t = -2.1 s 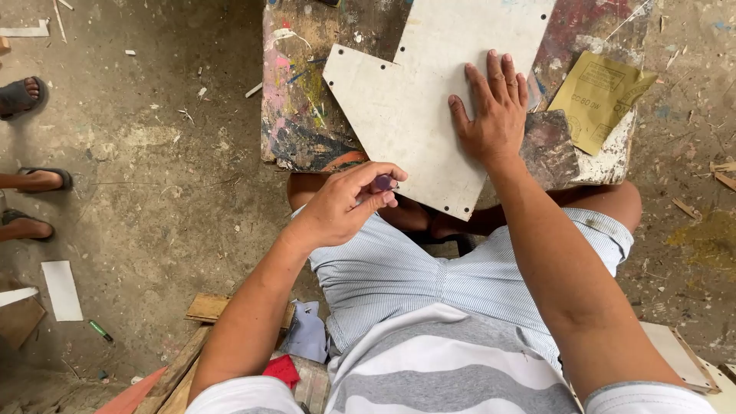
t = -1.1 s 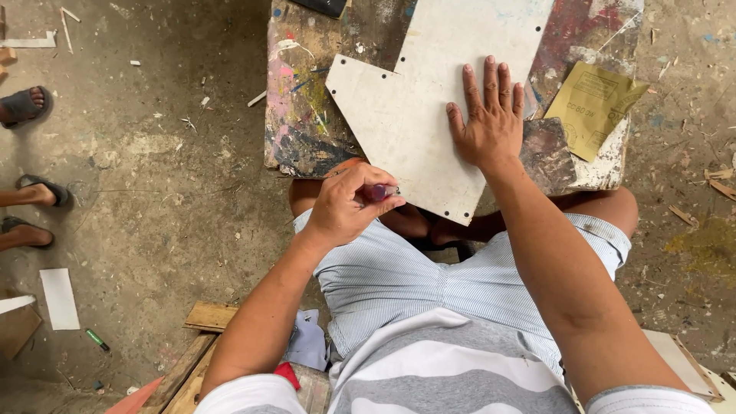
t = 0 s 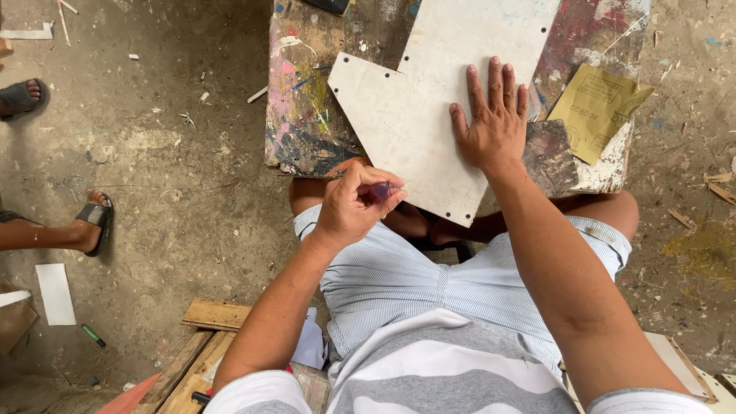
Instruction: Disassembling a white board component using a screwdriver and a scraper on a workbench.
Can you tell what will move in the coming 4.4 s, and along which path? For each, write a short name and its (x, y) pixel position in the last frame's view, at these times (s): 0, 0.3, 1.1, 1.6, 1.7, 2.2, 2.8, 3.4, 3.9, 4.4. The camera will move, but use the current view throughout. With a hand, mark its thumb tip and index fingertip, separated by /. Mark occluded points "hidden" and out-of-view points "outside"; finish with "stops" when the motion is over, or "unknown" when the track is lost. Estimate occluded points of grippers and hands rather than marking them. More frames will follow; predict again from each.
red-handled screwdriver: (381, 190) (394, 198) (383, 186) (388, 187) (388, 181) (392, 187) (393, 198) (386, 188) (398, 196) (375, 194)
left hand: (403, 195)/(379, 185) (407, 208)/(402, 188) (400, 207)/(396, 166) (400, 200)/(397, 178) (390, 190)/(403, 163) (397, 194)/(410, 169) (404, 207)/(408, 189) (403, 204)/(395, 182) (407, 208)/(402, 188) (410, 203)/(403, 194)

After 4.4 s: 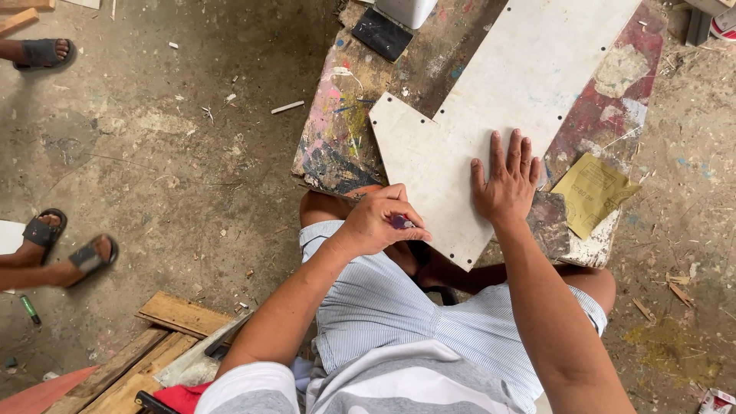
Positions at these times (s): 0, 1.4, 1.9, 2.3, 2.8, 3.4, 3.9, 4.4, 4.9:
red-handled screwdriver: (399, 221) (409, 227) (411, 212) (412, 215) (405, 209) (420, 219) (431, 226) (510, 172) (449, 169)
left hand: (429, 236)/(424, 226) (414, 231)/(419, 205) (417, 223)/(416, 216) (414, 219)/(415, 217) (408, 216)/(406, 223) (410, 227)/(414, 214) (414, 226)/(415, 220) (408, 218)/(413, 218) (420, 226)/(407, 219)
right hand: (472, 161)/(493, 133) (417, 230)/(403, 223) (408, 224)/(401, 200) (404, 223)/(402, 196) (410, 216)/(400, 195) (406, 219)/(408, 192) (428, 222)/(423, 209) (525, 180)/(535, 170) (450, 186)/(460, 171)

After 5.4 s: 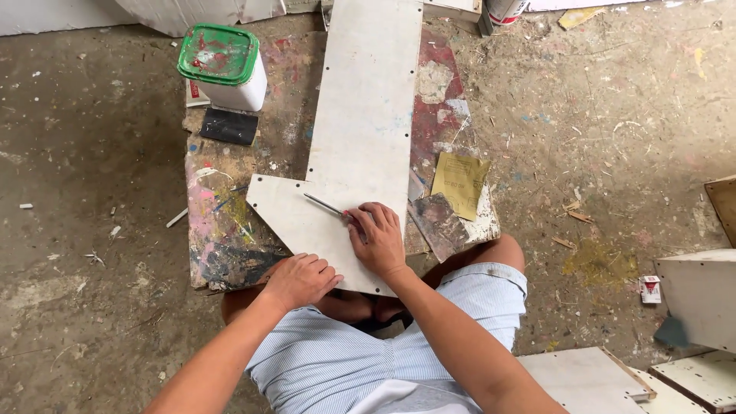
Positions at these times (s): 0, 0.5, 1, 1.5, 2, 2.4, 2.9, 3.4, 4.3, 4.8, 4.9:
red-handled screwdriver: (343, 214) (344, 216) (344, 216) (345, 216) (350, 211) (363, 195) stops
rectangular metal scraper: (439, 225) (439, 225) (439, 225) (439, 225) (439, 225) (439, 225) (436, 221) (438, 222) (443, 236) (384, 277) (381, 278)
left hand: (340, 279)/(323, 278) (338, 277)/(323, 276) (339, 281)/(323, 275) (334, 279)/(318, 278) (323, 226)/(312, 231) (328, 216)/(321, 196) (323, 265)/(312, 233) (328, 286)/(311, 232) (327, 283)/(310, 236) (327, 258)/(314, 233) (317, 236)/(308, 217)
right hand: (350, 226)/(351, 213) (352, 229)/(351, 214) (352, 229)/(351, 215) (353, 229)/(352, 215) (357, 218)/(358, 214) (368, 218)/(366, 204) (432, 214)/(443, 195) (429, 228)/(446, 197) (438, 234)/(442, 205) (365, 275)/(360, 241) (361, 275)/(359, 243)

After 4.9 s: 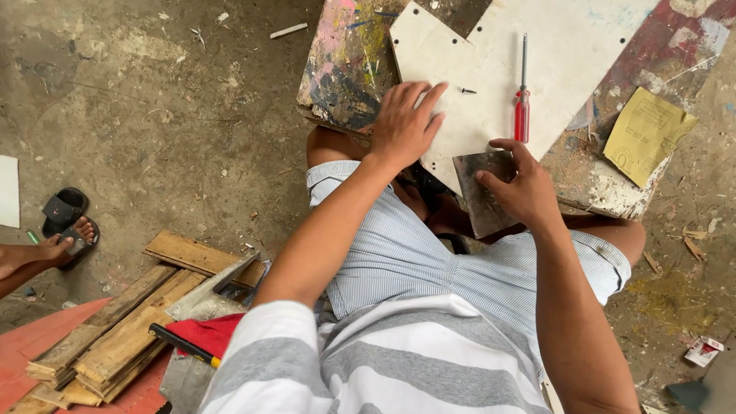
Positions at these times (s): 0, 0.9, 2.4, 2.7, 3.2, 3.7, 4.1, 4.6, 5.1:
rectangular metal scraper: (490, 192) (490, 190) (458, 143) (487, 194) (546, 195) (513, 165) (512, 148) (491, 154) (483, 157)
left hand: (440, 114)/(445, 86) (426, 160)/(414, 166) (450, 106)/(463, 74) (450, 109)/(462, 78) (446, 121)/(451, 110) (438, 163)/(431, 165) (427, 192)/(422, 183) (438, 147)/(439, 147) (454, 153)/(461, 153)
right hand: (476, 178)/(491, 143) (479, 174)/(494, 146) (437, 159)/(445, 145) (441, 169)/(453, 153) (562, 181)/(554, 173) (531, 152)/(505, 156) (527, 148)/(501, 151) (467, 164)/(465, 177) (458, 160)/(457, 176)

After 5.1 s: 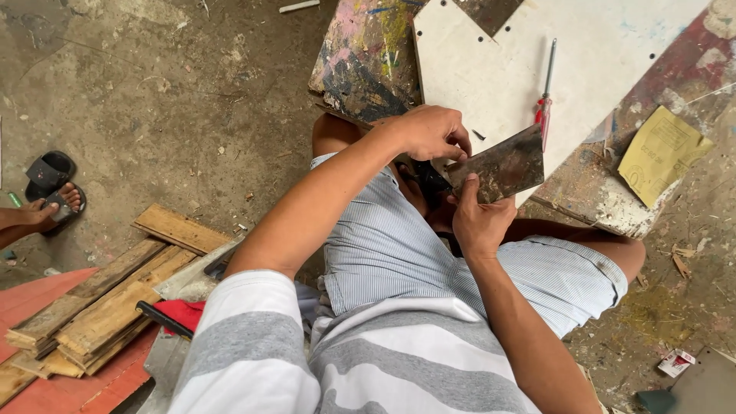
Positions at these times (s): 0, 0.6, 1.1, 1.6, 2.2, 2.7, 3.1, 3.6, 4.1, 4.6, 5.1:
rectangular metal scraper: (498, 168) (491, 149) (494, 137) (498, 165) (493, 143) (487, 129) (467, 127) (505, 125) (508, 184) (488, 203) (476, 206)
left hand: (466, 158)/(473, 159) (457, 156)/(466, 131) (436, 106)/(437, 84) (453, 47)/(440, 10) (451, 50)/(438, 15) (451, 55)/(440, 20) (450, 54)/(439, 18) (447, 51)/(443, 15) stops
right hand: (472, 169)/(469, 185) (471, 161)/(473, 176) (465, 160)/(462, 180) (466, 173)/(449, 203) (465, 162)/(455, 191) (465, 155)/(471, 192) (465, 153)/(463, 155) (488, 165)/(499, 171) (513, 202)/(521, 134) (467, 180)/(471, 158) (457, 176)/(463, 171)

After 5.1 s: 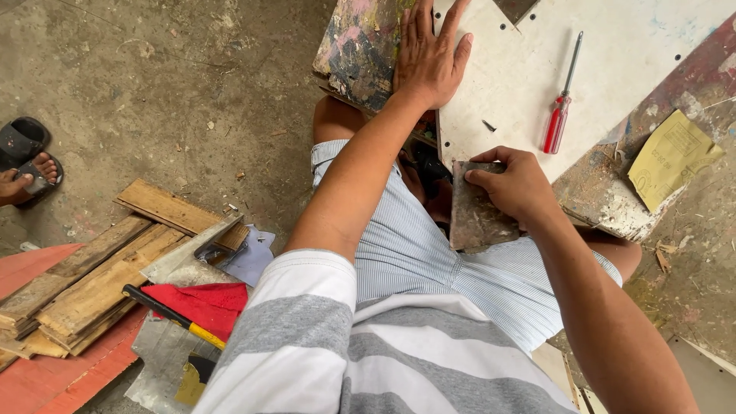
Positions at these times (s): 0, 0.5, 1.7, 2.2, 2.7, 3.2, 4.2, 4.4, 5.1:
rectangular metal scraper: (484, 206) (473, 208) (460, 195) (498, 194) (459, 214) (455, 212) (486, 198) (501, 201) (509, 130)
left hand: (469, 35)/outside (467, 34)/outside (465, 37)/outside (461, 56)/(466, 15) (440, 157)/(442, 152) (445, 160)/(446, 157) (393, 121)/(391, 121) (386, 153)/(386, 147) (438, 149)/(433, 168)
right hand: (467, 174)/(472, 168) (465, 175)/(469, 169) (466, 171)/(459, 176) (518, 191)/(543, 171) (468, 195)/(475, 176) (466, 190)/(472, 173) (507, 184)/(511, 163) (502, 179)/(498, 154) (463, 156)/(459, 146)

